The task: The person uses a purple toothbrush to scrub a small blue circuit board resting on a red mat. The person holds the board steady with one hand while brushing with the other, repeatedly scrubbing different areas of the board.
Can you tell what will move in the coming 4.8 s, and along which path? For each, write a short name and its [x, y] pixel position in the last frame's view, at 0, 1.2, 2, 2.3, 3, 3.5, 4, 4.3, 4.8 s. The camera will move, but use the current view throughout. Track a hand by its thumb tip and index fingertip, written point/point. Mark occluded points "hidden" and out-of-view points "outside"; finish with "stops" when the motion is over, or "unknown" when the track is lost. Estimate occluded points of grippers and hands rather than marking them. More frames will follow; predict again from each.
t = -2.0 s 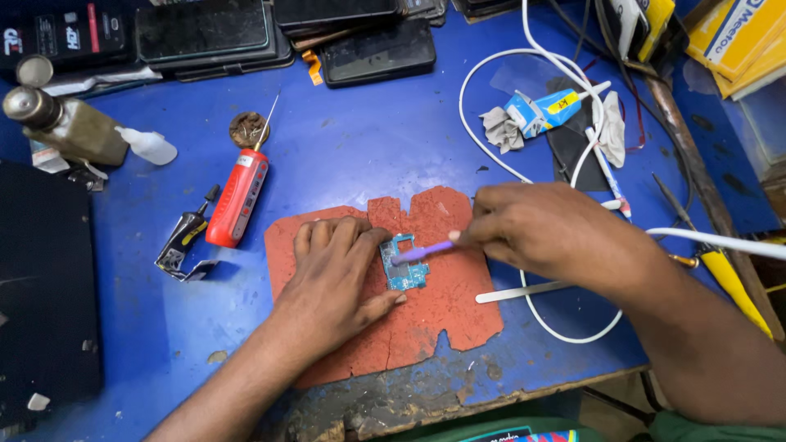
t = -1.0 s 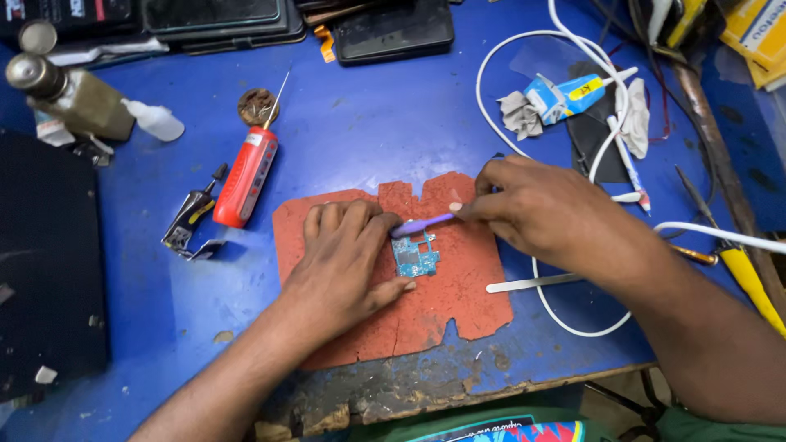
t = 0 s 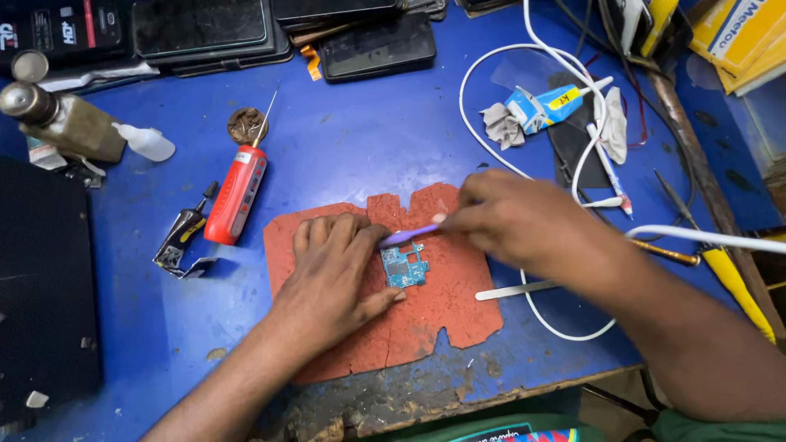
purple toothbrush: [414, 233] [403, 243] [417, 248] [418, 257] [431, 267] [411, 275] [425, 270] [417, 275] [432, 269]
right hand: [464, 243]/[438, 233] [468, 252]/[432, 239] [466, 253]/[441, 244] [477, 265]/[442, 251] [481, 271]/[447, 258] [486, 285]/[452, 271] [479, 274]/[454, 266] [487, 285]/[450, 268] [492, 273]/[456, 262]

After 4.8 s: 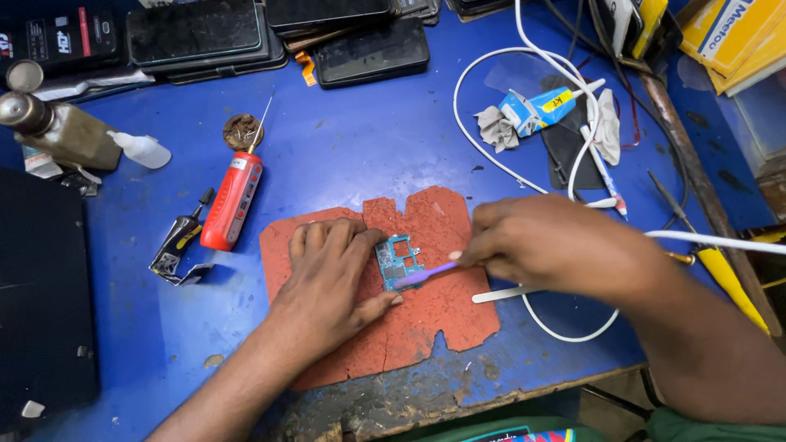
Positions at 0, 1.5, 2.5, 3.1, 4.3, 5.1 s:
purple toothbrush: [429, 273] [408, 281] [416, 271] [416, 238] [398, 245] [403, 246]
right hand: [488, 276]/[452, 266] [484, 290]/[447, 275] [472, 275]/[437, 261] [466, 241]/[435, 230] [481, 244]/[427, 236] [459, 249]/[427, 241]

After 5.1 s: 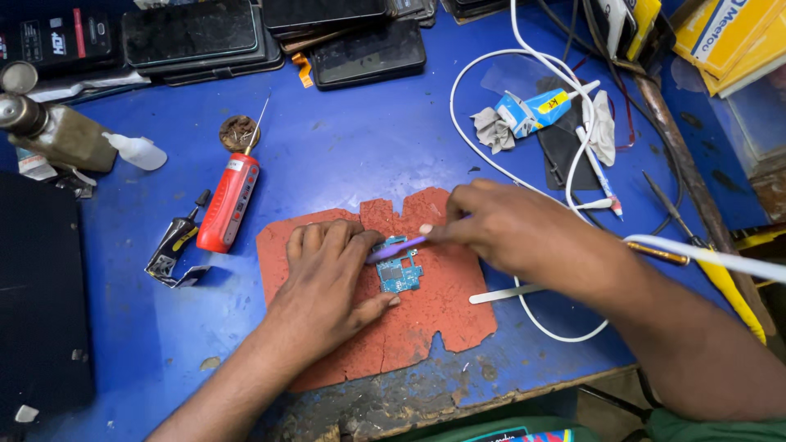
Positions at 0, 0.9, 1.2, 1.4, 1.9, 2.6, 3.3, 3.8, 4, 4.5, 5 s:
purple toothbrush: [400, 247] [396, 252] [403, 251] [396, 259] [412, 252] [415, 264] [415, 274] [400, 281] [404, 259] [397, 259] [397, 256]
right hand: [456, 250]/[425, 242] [463, 254]/[427, 244] [459, 256]/[430, 248] [464, 260]/[426, 250] [472, 254]/[435, 241] [474, 268]/[440, 262] [471, 280]/[439, 271] [473, 288]/[433, 270] [471, 266]/[439, 256] [479, 261]/[429, 247] [459, 260]/[429, 251]

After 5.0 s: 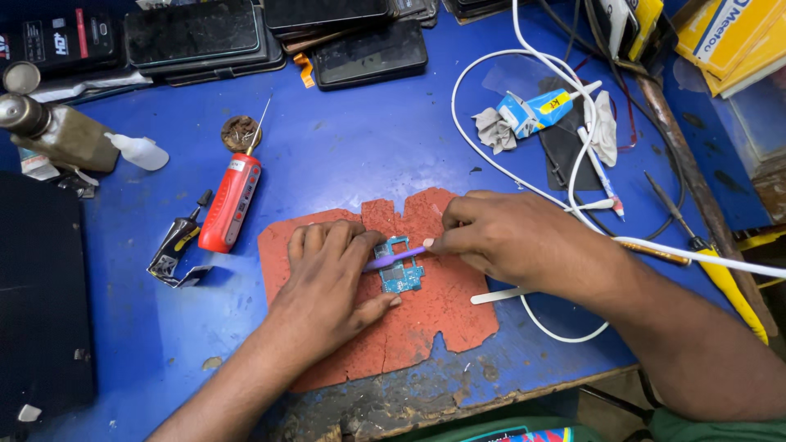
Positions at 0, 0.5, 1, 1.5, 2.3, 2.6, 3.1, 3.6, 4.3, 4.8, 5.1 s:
purple toothbrush: [398, 257] [397, 256] [397, 255] [403, 250] [472, 73] [451, 134] [420, 226] [394, 244] [392, 244] [403, 238] [392, 245]
right hand: [460, 260]/[430, 252] [463, 256]/[433, 252] [462, 258]/[429, 252] [458, 249]/[425, 240] [552, 80]/[533, 72] [433, 100]/[433, 89] [431, 215]/[446, 188] [423, 229]/[450, 202] [423, 228]/[450, 202] [425, 231]/[454, 205] [422, 234]/[446, 210]

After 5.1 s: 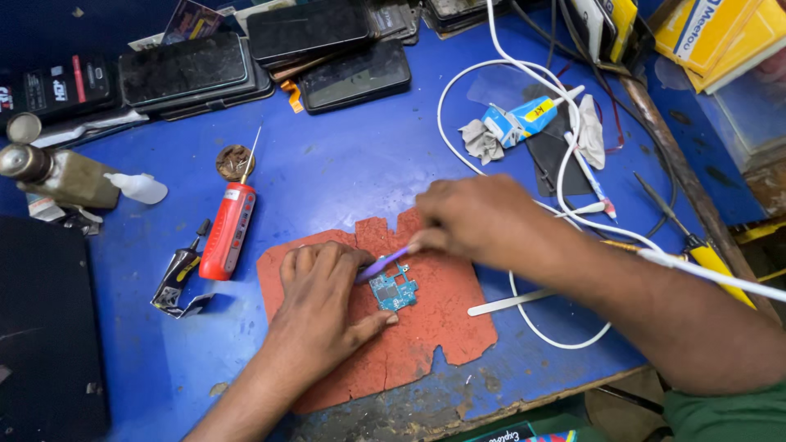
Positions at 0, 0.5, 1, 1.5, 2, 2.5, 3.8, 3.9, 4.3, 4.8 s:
purple toothbrush: [386, 262] [400, 250] [397, 259] [411, 250] [399, 253] [399, 255] [396, 261] [401, 258] [409, 252] [395, 261]
right hand: [414, 249]/[436, 223] [428, 243]/[442, 222] [431, 248]/[444, 230] [440, 248]/[450, 232] [437, 244]/[443, 227] [434, 252]/[441, 233] [431, 253]/[442, 236] [434, 253]/[443, 235] [439, 252]/[446, 233] [433, 250]/[441, 229]

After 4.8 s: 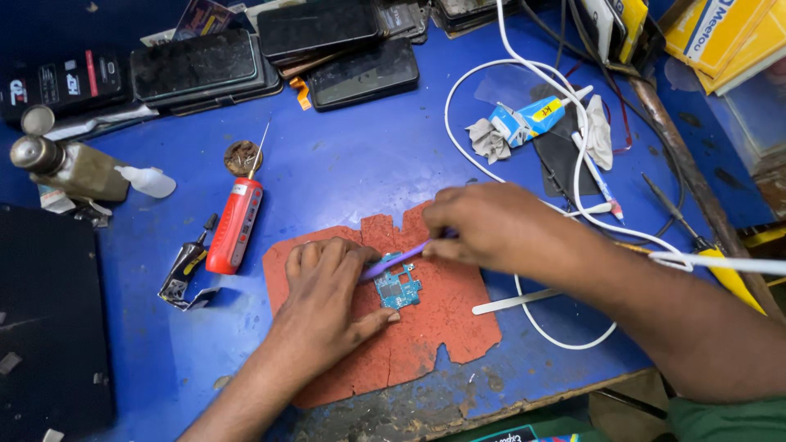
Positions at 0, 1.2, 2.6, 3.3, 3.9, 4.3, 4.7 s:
purple toothbrush: [399, 259] [426, 263] [410, 284] [401, 267] [410, 250] [406, 269] [402, 280]
right hand: [437, 249]/[446, 228] [449, 266]/[450, 245] [443, 273]/[453, 254] [441, 258]/[446, 241] [439, 258]/[452, 237] [448, 265]/[454, 245] [440, 278]/[452, 256]

